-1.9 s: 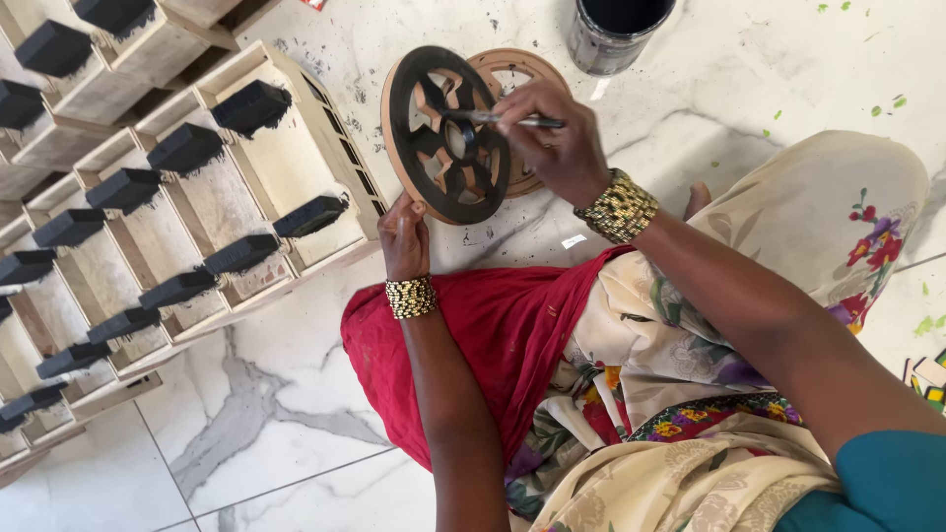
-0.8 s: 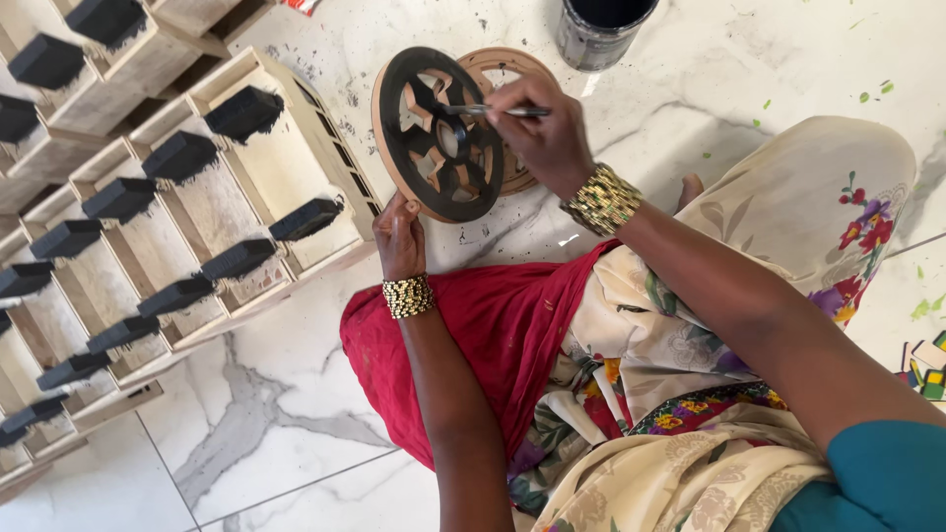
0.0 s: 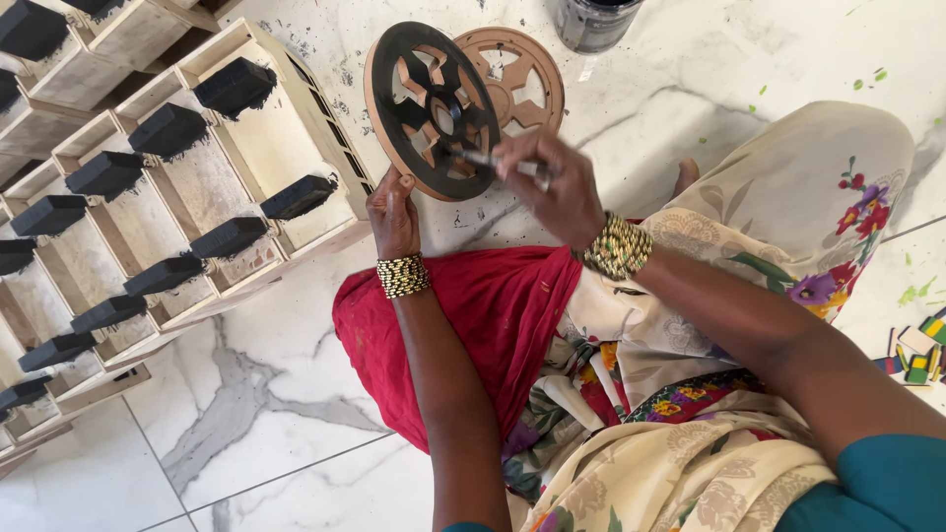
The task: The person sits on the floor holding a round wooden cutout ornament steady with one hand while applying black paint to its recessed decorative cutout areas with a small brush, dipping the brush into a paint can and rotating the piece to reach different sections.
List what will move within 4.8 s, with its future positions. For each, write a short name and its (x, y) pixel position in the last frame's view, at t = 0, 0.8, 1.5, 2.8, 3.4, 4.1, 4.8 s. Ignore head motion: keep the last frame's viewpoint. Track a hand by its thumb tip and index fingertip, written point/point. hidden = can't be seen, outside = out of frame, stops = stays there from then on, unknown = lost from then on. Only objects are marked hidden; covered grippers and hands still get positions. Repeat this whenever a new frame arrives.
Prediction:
small paintbrush: (495, 163) (506, 194) (509, 211) (515, 220) (526, 164) (529, 201) (519, 148)
right hand: (500, 167)/(510, 166) (507, 200)/(513, 197) (514, 215)/(520, 214) (515, 232)/(524, 228) (531, 178)/(535, 181) (534, 211)/(538, 210) (523, 162)/(530, 160)

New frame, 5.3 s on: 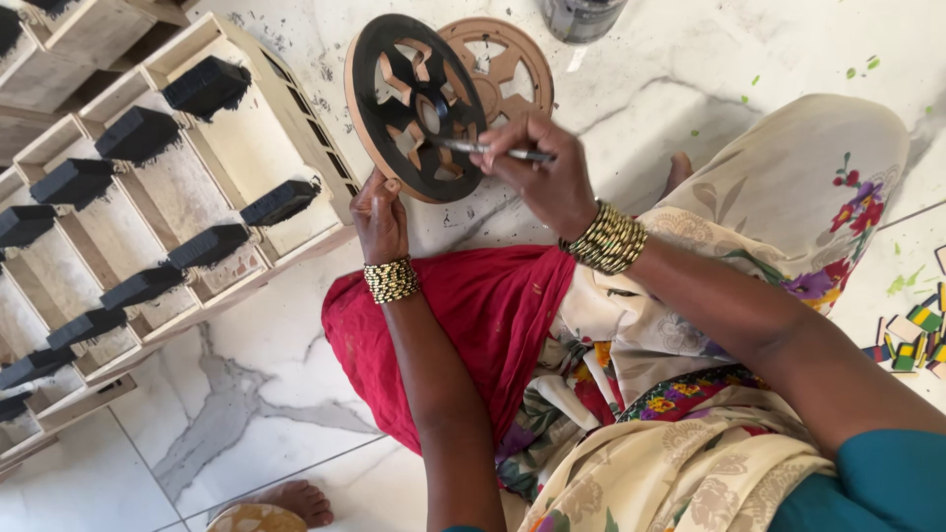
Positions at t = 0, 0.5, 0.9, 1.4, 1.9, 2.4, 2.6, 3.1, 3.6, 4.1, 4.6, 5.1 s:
small paintbrush: (491, 149) outside outside outside (600, 29) (501, 132) (516, 126) (524, 117) (510, 120) (504, 120) (506, 133) (516, 115)
left hand: (391, 182)/(390, 152) (380, 185)/(394, 173) (385, 203)/(394, 173) (385, 199)/(392, 171) (381, 189)/(386, 163) (379, 189)/(386, 163) stops
right hand: (491, 152)/(499, 149) outside outside outside (619, 24)/(625, 19) (514, 145)/(516, 143) (530, 137)/(531, 133) (523, 122)/(532, 117) (518, 123)/(527, 120) (507, 133)/(513, 127) (506, 144)/(508, 142) (524, 123)/(533, 117)

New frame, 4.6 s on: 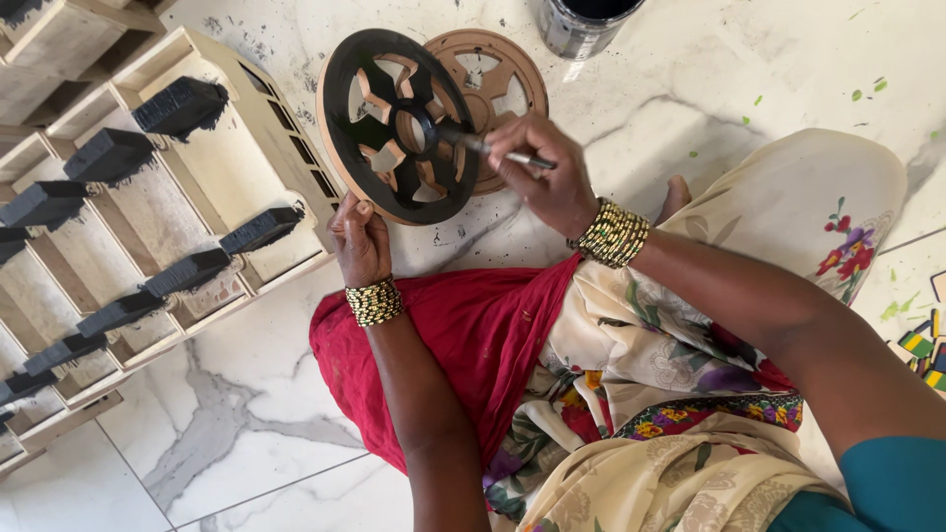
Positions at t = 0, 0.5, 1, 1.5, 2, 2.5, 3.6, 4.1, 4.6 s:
black-painted round wooden cutout wheel: (401, 127) (401, 127) (401, 125) (404, 123) (401, 122) (402, 122) (396, 117) (403, 107) (403, 103)
small paintbrush: (498, 149) (509, 127) (515, 109) (521, 145) (518, 184) (521, 189) (508, 146) (516, 172) (510, 165)
left hand: (363, 205)/(367, 176) (365, 204)/(368, 174) (364, 204)/(368, 175) (366, 200)/(371, 171) (366, 198)/(369, 170) (366, 198)/(368, 168) (369, 187)/(372, 162) (381, 178)/(380, 149) (382, 172)/(380, 141)
right hand: (498, 161)/(501, 159) (518, 135)/(527, 129) (517, 116)/(526, 115) (525, 153)/(531, 152) (524, 187)/(532, 185) (529, 189)/(535, 187) (510, 148)/(516, 148) (511, 174)/(518, 169) (504, 167)/(511, 161)

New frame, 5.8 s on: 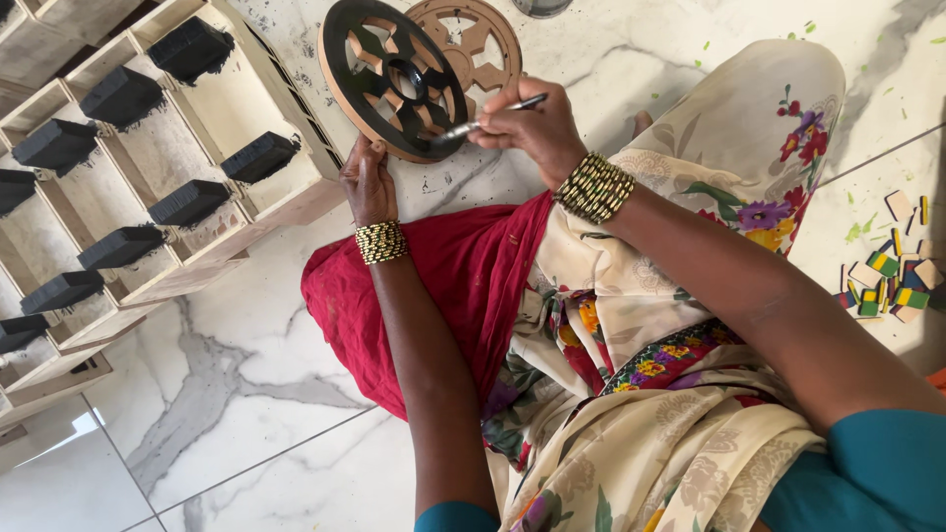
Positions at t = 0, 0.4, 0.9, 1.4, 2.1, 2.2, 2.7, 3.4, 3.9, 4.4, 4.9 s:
black-painted round wooden cutout wheel: (395, 80) (396, 79) (395, 82) (396, 87) (397, 92) (396, 96) (392, 107) (394, 115) (391, 120) stops
small paintbrush: (488, 120) (498, 127) (503, 121) (490, 92) (487, 87) (485, 95) outside (494, 50) (478, 82) (480, 80) (471, 59)
left hand: (374, 143)/(373, 118) (376, 145)/(375, 119) (372, 146)/(373, 122) (373, 151)/(371, 125) (372, 163)/(368, 134) (368, 168)/(365, 139) (360, 184)/(365, 157) (362, 202)/(369, 172) (356, 204)/(364, 176) stops
right hand: (492, 117)/(494, 113) (498, 116)/(501, 114) (508, 111)/(511, 109) (490, 97)/(496, 97) (492, 89)/(500, 85) (491, 93)/(495, 91) outside (481, 55)/(486, 57) (479, 85)/(483, 82) (482, 89)/(489, 88) (472, 76)/(476, 75)

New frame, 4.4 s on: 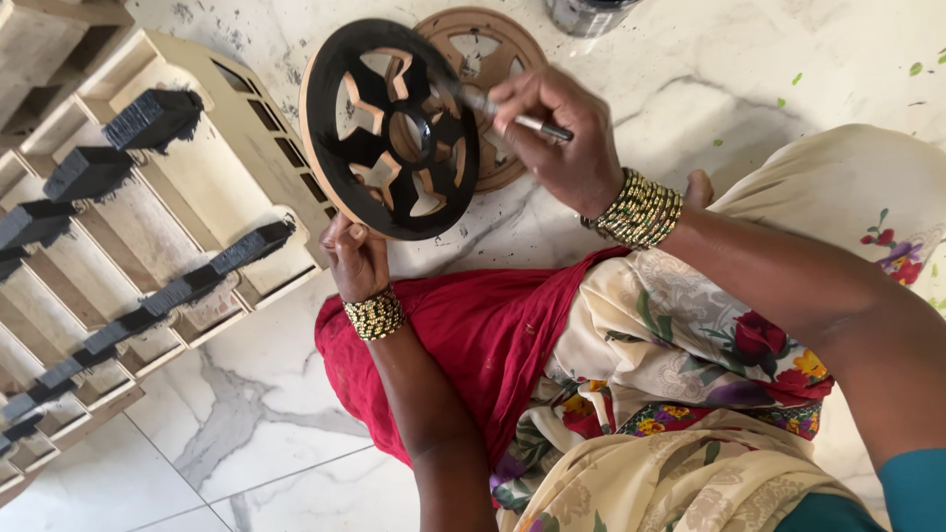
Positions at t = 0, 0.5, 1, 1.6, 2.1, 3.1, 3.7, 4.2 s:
small paintbrush: (500, 109) (489, 89) (498, 94) (507, 116) (485, 39) (509, 113) (500, 109) (499, 90)
right hand: (503, 119)/(511, 120) (491, 109)/(495, 109) (499, 99)/(506, 99) (508, 121)/(517, 120) (500, 55)/(505, 58) (510, 116)/(518, 118) (514, 97)/(521, 98) (507, 108)/(514, 111)

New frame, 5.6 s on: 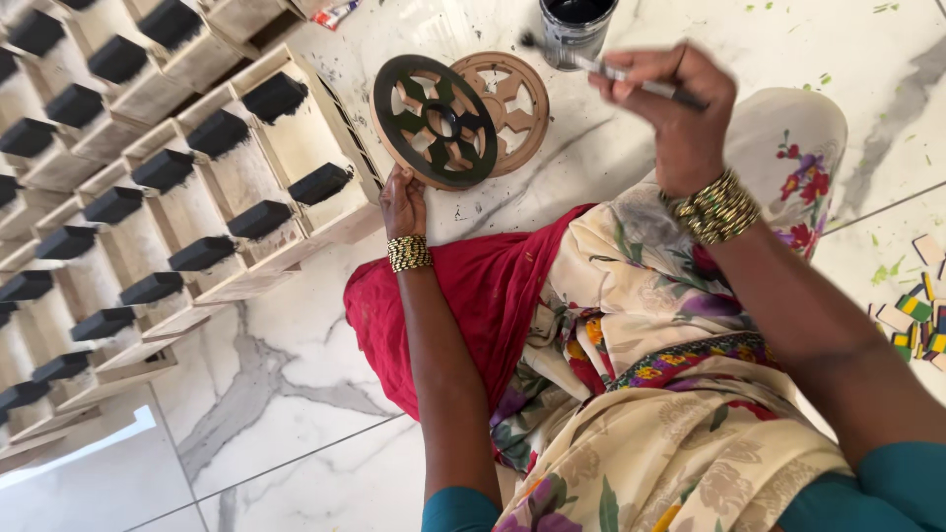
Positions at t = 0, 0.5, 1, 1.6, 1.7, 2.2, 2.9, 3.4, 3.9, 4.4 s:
black-painted round wooden cutout wheel: (435, 123) (436, 109) (446, 116) (444, 142) (445, 141) (444, 134) (440, 135) (443, 146) (444, 150) (450, 140)
small paintbrush: (612, 71) (698, 0) outside (598, 15) (595, 22) (632, 6) (556, 48) (510, 62) (507, 67) (540, 83)
left hand: (406, 161)/(410, 146) (416, 126)/(410, 109) (425, 151)/(424, 129) (418, 195)/(421, 174) (420, 195)/(424, 172) (418, 181)/(423, 161) (415, 176)/(413, 160) (417, 198)/(420, 183) (413, 205)/(423, 196) (422, 186)/(426, 165)
right hand: (621, 88)/(636, 82) (724, 18)/(746, 19) outside (599, 15)/(601, 17) (595, 22)/(595, 25) (647, 2)/outside (572, 46)/(575, 39) (514, 59)/(519, 54) (510, 68)/(515, 67) (544, 90)/(548, 84)

